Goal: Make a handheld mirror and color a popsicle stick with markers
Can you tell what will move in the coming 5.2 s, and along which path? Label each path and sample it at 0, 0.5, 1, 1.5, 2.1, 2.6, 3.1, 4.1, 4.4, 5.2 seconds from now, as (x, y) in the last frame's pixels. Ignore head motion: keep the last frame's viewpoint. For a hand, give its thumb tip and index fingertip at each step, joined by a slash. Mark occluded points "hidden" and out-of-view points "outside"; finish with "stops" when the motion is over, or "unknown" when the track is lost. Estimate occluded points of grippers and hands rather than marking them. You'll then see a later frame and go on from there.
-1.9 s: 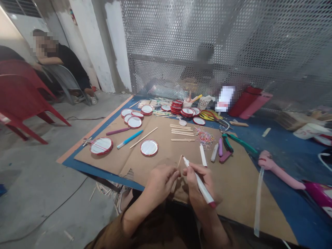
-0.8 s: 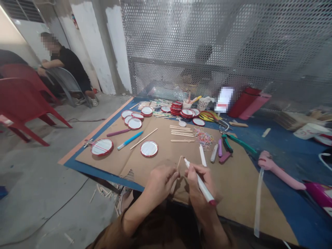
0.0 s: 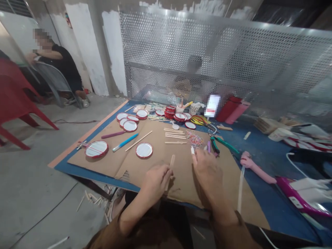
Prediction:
white marker with red end: (193, 155) (194, 158) (206, 174) (196, 183) stops
right hand: (193, 156)/(192, 157) (193, 156)/(189, 149) (199, 166)/(197, 161) (186, 171)/(186, 170) (187, 171)/(188, 171) (186, 171)/(186, 171) stops

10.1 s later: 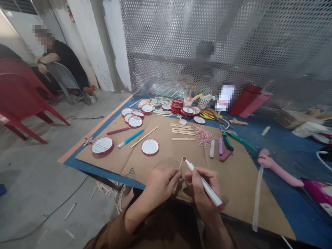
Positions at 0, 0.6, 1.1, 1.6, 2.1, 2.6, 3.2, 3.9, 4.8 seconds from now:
wooden popsicle stick: (181, 168) (181, 168) (179, 149) (184, 155) stops
white marker with red end: (204, 184) (205, 183) (216, 167) (201, 168) (200, 166) stops
left hand: (178, 173)/(180, 180) (178, 172)/(179, 181) (178, 152)/(180, 159) (183, 159)/(179, 167) stops
right hand: (191, 172)/(194, 169) (193, 171)/(195, 169) (200, 156)/(203, 152) (191, 160)/(193, 156) stops

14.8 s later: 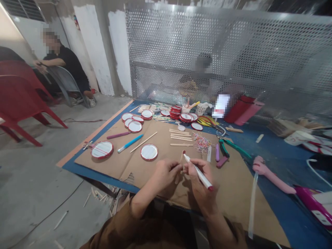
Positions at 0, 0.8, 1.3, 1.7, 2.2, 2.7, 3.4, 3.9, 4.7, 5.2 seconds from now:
white marker with red end: (199, 172) (202, 173) (200, 172) (199, 171) (199, 171) (200, 172) (201, 173) (201, 174) (198, 166) (210, 165)
left hand: (181, 165)/(181, 175) (181, 165)/(180, 176) (181, 165)/(180, 175) (181, 166)/(181, 175) (181, 165)/(181, 175) (181, 166)/(182, 174) (181, 166)/(180, 176) (181, 165)/(179, 176) (177, 159)/(177, 167) (179, 163)/(179, 168)
right hand: (189, 165)/(190, 161) (191, 164)/(193, 161) (191, 165)/(193, 160) (189, 164)/(191, 160) (190, 164)/(192, 160) (190, 164)/(192, 160) (191, 165)/(192, 162) (190, 165)/(192, 162) (197, 162)/(192, 155) (227, 167)/(217, 153)

